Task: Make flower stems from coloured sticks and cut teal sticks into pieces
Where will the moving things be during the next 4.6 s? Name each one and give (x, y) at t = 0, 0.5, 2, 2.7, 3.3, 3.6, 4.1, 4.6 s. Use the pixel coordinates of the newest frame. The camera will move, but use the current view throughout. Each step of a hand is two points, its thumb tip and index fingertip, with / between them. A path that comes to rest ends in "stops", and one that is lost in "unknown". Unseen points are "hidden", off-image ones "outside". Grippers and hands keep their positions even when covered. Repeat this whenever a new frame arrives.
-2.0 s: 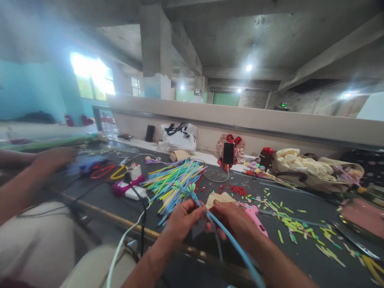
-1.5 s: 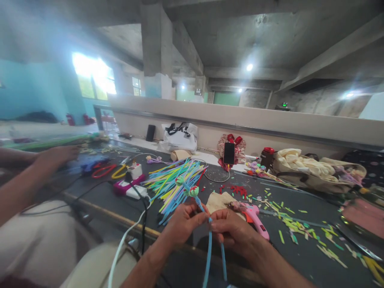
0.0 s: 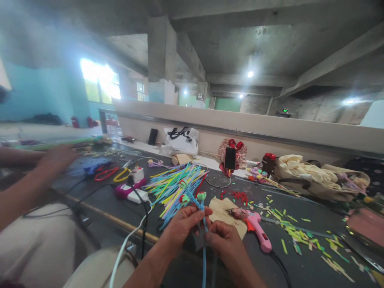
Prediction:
blue pipe-cleaner stem with green and red flowers: (205, 226) (203, 230) (203, 228) (219, 201) (216, 223) (213, 213) (214, 241) (221, 245)
left hand: (205, 212)/(210, 214) (208, 215)/(210, 225) (206, 225)/(208, 232) (214, 225)/(216, 229) (231, 211)/(230, 217) (224, 200)/(221, 205) (228, 229)/(229, 231) (242, 243)/(241, 250)
right hand: (207, 236)/(211, 243) (204, 243)/(211, 250) (204, 235)/(210, 243) (235, 210)/(233, 211) (234, 211)/(232, 210) (237, 196)/(229, 185) (241, 219)/(239, 221) (241, 221)/(241, 226)

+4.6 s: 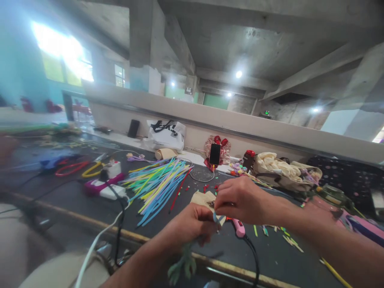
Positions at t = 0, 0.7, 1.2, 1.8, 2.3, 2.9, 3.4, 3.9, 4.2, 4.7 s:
blue pipe-cleaner stem with green and red flowers: (199, 235) (200, 232) (202, 241) (191, 226) (201, 246) (197, 222) (193, 211) (195, 213) (190, 217) (188, 218)
left hand: (219, 231)/(218, 237) (215, 223)/(214, 227) (217, 232)/(218, 242) (211, 209)/(209, 217) (217, 233)/(212, 237) (203, 203)/(203, 205) (199, 196)/(198, 197) (201, 196)/(200, 202) (205, 204)/(202, 212) (202, 206)/(201, 215)
right hand: (220, 211)/(219, 216) (227, 214)/(223, 216) (223, 208)/(220, 208) (227, 220)/(228, 224) (219, 202)/(222, 208) (223, 196)/(220, 195) (193, 212)/(195, 227) (196, 216)/(195, 226) (217, 187)/(213, 179) (200, 195)/(201, 193)

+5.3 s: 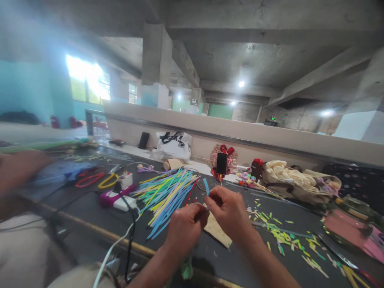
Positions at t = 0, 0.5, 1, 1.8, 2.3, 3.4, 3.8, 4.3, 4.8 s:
blue pipe-cleaner stem with green and red flowers: (194, 229) (195, 239) (200, 236) (191, 232) (196, 248) (194, 240) (193, 242) (190, 235) (193, 236)
left hand: (206, 213)/(207, 222) (209, 218)/(207, 222) (210, 216)/(212, 227) (207, 207)/(206, 214) (218, 229)/(218, 237) (204, 204)/(203, 212) (215, 216)/(211, 225) (212, 214)/(208, 224) (203, 209)/(202, 215)
right hand: (209, 200)/(210, 206) (215, 197)/(216, 202) (213, 200)/(216, 205) (220, 206)/(219, 208) (214, 216)/(216, 215) (213, 210)/(212, 211) (217, 206)/(214, 206) (208, 208)/(208, 212) (212, 203)/(211, 201)

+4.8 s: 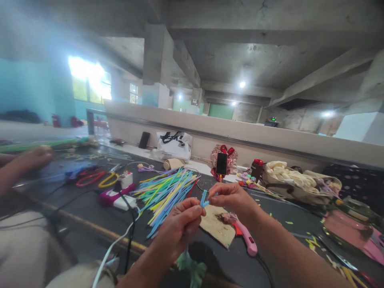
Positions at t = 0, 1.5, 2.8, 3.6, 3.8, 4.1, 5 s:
blue pipe-cleaner stem with green and red flowers: (192, 235) (184, 238) (183, 242) (185, 240) (183, 247) (197, 258) (211, 230)
left hand: (203, 208)/(201, 215) (202, 204)/(203, 212) (201, 204)/(196, 214) (205, 204)/(200, 216) (207, 214)/(202, 227) (207, 218)/(205, 234) (224, 224)/(223, 238)
right hand: (211, 203)/(211, 201) (207, 214)/(200, 218) (208, 218)/(201, 222) (210, 209)/(206, 209) (212, 222)/(212, 222) (216, 230)/(217, 227) (223, 206)/(230, 227)

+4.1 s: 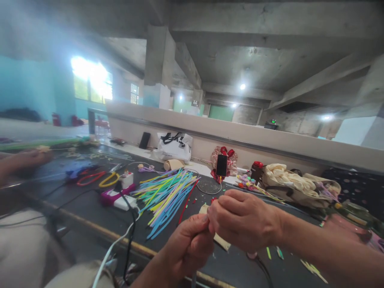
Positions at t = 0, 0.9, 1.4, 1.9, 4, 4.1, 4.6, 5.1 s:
blue pipe-cleaner stem with green and red flowers: (197, 258) (211, 231) (224, 246) (213, 260) (202, 237) (209, 244) (212, 249) (239, 235)
left hand: (208, 218)/(205, 234) (224, 225)/(223, 238) (225, 236)/(230, 251) (232, 236)/(241, 256) (215, 219)/(212, 233) (219, 228)/(212, 245) (222, 234)/(218, 255) (244, 264)/outside
right hand: (217, 230)/(218, 227) (224, 206)/(230, 227) (232, 220)/(232, 219) (231, 237)/(223, 231) (221, 248)/(212, 253) (220, 234)/(214, 234) (224, 222)/(223, 228) (241, 206)/(238, 215)

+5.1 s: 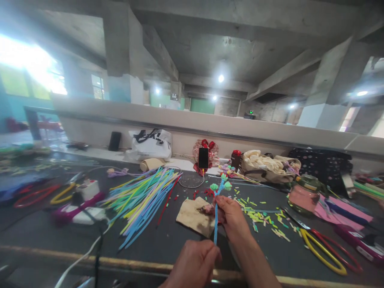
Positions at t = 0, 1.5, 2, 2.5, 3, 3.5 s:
blue pipe-cleaner stem with green and red flowers: (216, 224) (178, 227) (172, 231) (183, 224) (192, 233) (191, 239)
left hand: (221, 250)/(224, 272) (182, 218)/(179, 221) (168, 209)/(167, 213) (185, 225)/(184, 224) (192, 235)/(193, 233) (190, 235)/(192, 240)
right hand: (217, 196)/(216, 205) (179, 227)/(177, 243) unknown

